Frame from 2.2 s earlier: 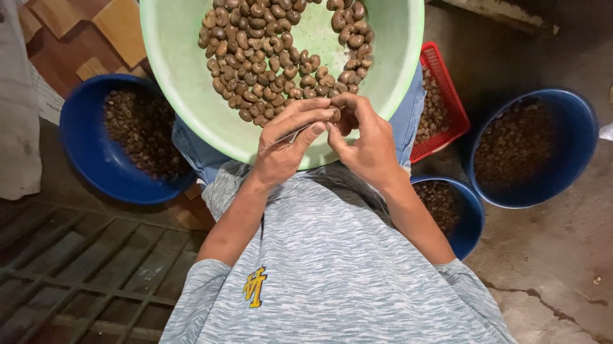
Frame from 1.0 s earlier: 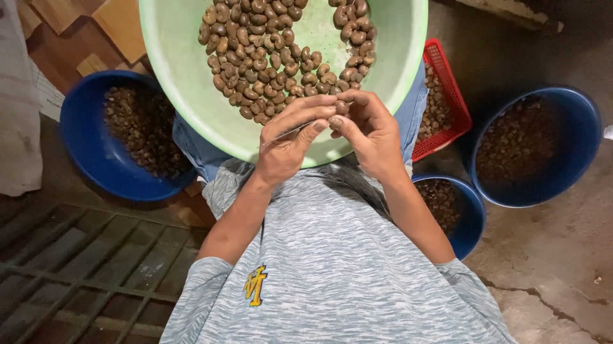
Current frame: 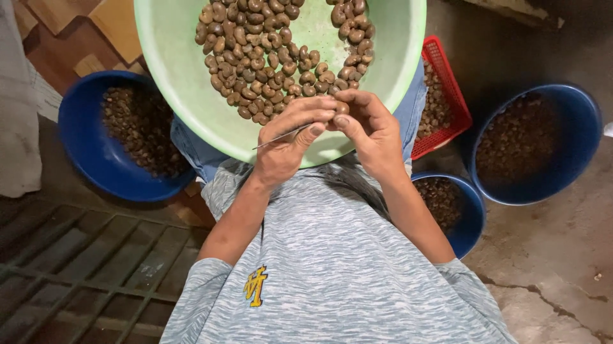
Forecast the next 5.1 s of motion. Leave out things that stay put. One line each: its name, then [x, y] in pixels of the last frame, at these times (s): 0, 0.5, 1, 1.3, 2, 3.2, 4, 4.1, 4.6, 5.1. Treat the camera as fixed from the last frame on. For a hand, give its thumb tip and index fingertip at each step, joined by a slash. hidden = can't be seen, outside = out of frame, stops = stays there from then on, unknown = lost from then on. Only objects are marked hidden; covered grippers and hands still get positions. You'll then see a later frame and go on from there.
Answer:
small dark metal knife: [284, 135] [280, 132] [282, 134] [291, 134] [264, 114] [256, 110] [263, 124] [268, 129] [274, 134] [277, 134]
brown cashew nut: hidden hidden hidden hidden hidden hidden [320, 87] [324, 91] [327, 99] [321, 102]
left hand: [323, 123]/[332, 111] [317, 118]/[324, 105] [321, 120]/[329, 108] [328, 129]/[340, 118] [289, 106]/[293, 93] [279, 102]/[283, 89] [296, 117]/[298, 103] [303, 122]/[307, 108] [307, 119]/[315, 105] [309, 120]/[319, 106]
right hand: [341, 116]/[341, 92] [336, 123]/[345, 95] [330, 125]/[342, 99] [333, 125]/[346, 98] [545, 121]/[562, 120] [334, 82]/[325, 58] [326, 88]/[321, 66] [334, 92]/[326, 70] [339, 98]/[333, 80] [324, 114]/[322, 82]

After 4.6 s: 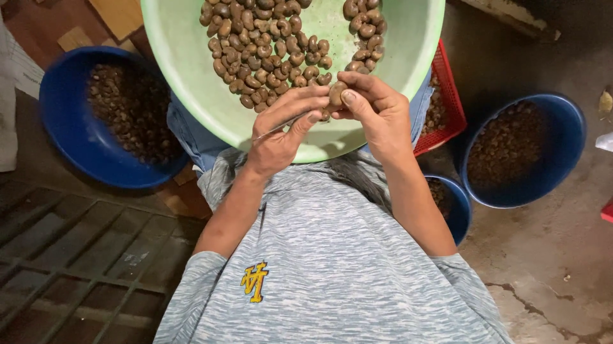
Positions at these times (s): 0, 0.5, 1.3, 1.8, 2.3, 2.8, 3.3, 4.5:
right hand: [349, 94]/[343, 75] [333, 109]/[333, 76] [338, 109]/[336, 84] [341, 109]/[341, 82] [335, 114]/[342, 85] [338, 116]/[340, 91] [352, 105]/[339, 87] [349, 109]/[342, 81]

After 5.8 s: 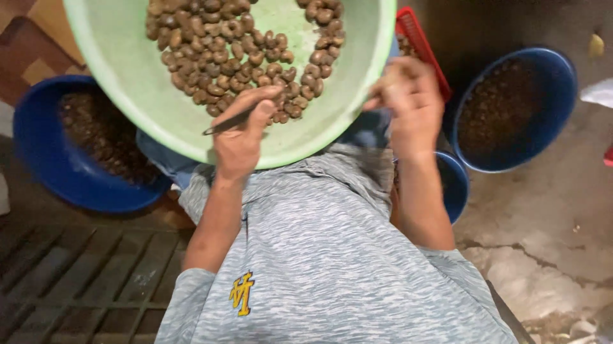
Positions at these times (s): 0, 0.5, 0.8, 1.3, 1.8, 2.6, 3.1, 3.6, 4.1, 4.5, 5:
small dark metal knife: [237, 118] [227, 111] [224, 113] [223, 120] [226, 117] [237, 130] [259, 122] [261, 125] [266, 127] [267, 133] [244, 122]
brown cashew nut: hidden hidden hidden hidden outside [298, 92] [316, 92] [316, 90] [311, 92] [314, 90] [471, 71]
left hand: [272, 107]/[274, 91] [253, 100]/[255, 86] [248, 102]/[249, 87] [248, 109]/[250, 94] [251, 112]/[249, 91] [277, 111]/[284, 95] [301, 110]/[309, 94] [296, 107]/[302, 89] [300, 111]/[304, 94] [301, 116]/[307, 99] [280, 110]/[281, 96]
right hand: [390, 80]/[395, 59] [526, 100]/[536, 87] [381, 31]/[384, 6] outside outside [315, 101]/[308, 77] [331, 98]/[323, 72] [329, 98]/[318, 75] [325, 96]/[303, 90] [328, 97]/[308, 91] [467, 82]/[471, 70]

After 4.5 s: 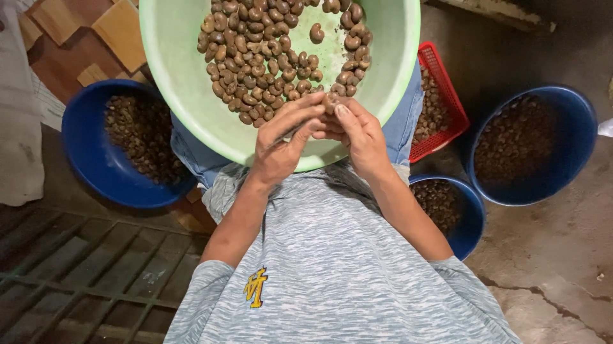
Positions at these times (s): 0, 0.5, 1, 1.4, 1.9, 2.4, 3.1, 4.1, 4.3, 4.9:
small dark metal knife: [287, 137] [267, 127] [255, 120] [246, 126] [244, 125] [264, 132] [269, 134] [280, 143] [279, 146] [266, 135]
brown cashew nut: [332, 101] [482, 91] hidden hidden hidden hidden hidden hidden hidden hidden
brown cashew nut: [317, 33] [317, 33] [317, 33] [308, 47] [294, 67] [314, 105] [316, 110] [322, 110] [321, 114] [480, 91]
left hand: [319, 122]/[325, 108] [300, 118]/[303, 105] [280, 110]/[281, 96] [270, 116]/[269, 101] [268, 113]/[268, 96] [295, 117]/[303, 102] [300, 121]/[304, 106] [309, 131]/[315, 116] [307, 132]/[314, 116] [289, 119]/[298, 106]
right hand: [345, 108]/[327, 103] [478, 101]/[482, 90] [473, 75]/[486, 58] [318, 30]/[316, 14] [303, 68]/[299, 58] [324, 113]/[320, 97] [331, 113]/[321, 90] [340, 116]/[328, 99] [337, 116]/[323, 95] [487, 99]/[481, 86]

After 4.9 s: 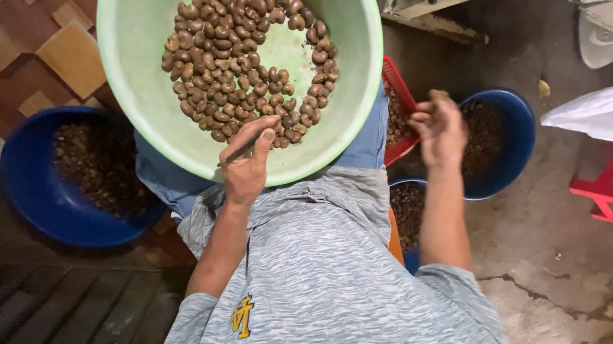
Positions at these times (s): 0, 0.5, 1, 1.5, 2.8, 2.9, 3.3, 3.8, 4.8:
small dark metal knife: [245, 147] [251, 144] [242, 148] [237, 145] [247, 167] [252, 168] [248, 163] [251, 162] [260, 167]
brown cashew nut: hidden hidden hidden hidden [289, 125] [292, 127] [297, 129] [295, 130] [304, 124]
left hand: [268, 130]/[275, 117] [273, 135]/[274, 120] [264, 140]/[265, 125] [259, 135]/[260, 120] [276, 147]/[281, 131] [281, 150]/[285, 135] [278, 146]/[284, 132] [282, 146]/[290, 132] [288, 145]/[294, 129]
right hand: [444, 102]/[437, 91] [468, 85]/[484, 77] [298, 13]/outside [287, 25]/[278, 10] [293, 136]/[284, 110] [297, 140]/[288, 108] [302, 138]/[297, 109] [295, 144]/[294, 110] [313, 130]/[303, 105]

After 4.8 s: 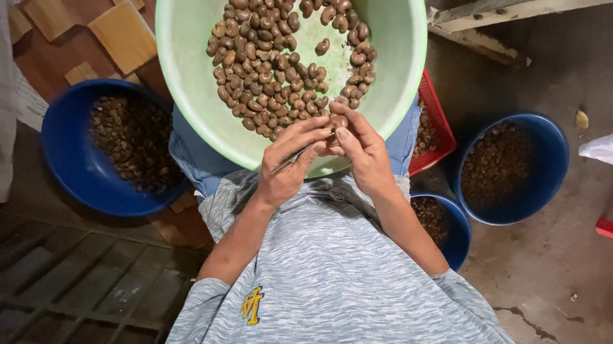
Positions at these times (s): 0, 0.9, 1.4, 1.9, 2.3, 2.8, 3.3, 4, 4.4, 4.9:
small dark metal knife: [290, 160] [290, 157] [278, 146] [276, 141] [269, 145] [257, 142] [270, 153] stops
brown cashew nut: [323, 47] [323, 47] [323, 47] [323, 47] [309, 59] [294, 72] [303, 129] [314, 133] stops
left hand: [320, 142]/[328, 127] [324, 141]/[331, 128] [304, 132]/[312, 121] [300, 133]/[305, 121] [293, 137]/[296, 124] [275, 130]/[283, 117] [299, 136]/[307, 121] [302, 137]/[309, 123] [302, 141]/[310, 125] [296, 142]/[306, 124]
right hand: [344, 130]/[336, 105] [334, 137]/[335, 111] [457, 111]/[471, 103] [510, 120]/[520, 112] [332, 50]/[320, 36] [310, 70]/[312, 57] [318, 132]/[319, 109] [322, 135]/[329, 116] [326, 134]/[334, 119] [337, 129]/[336, 116]

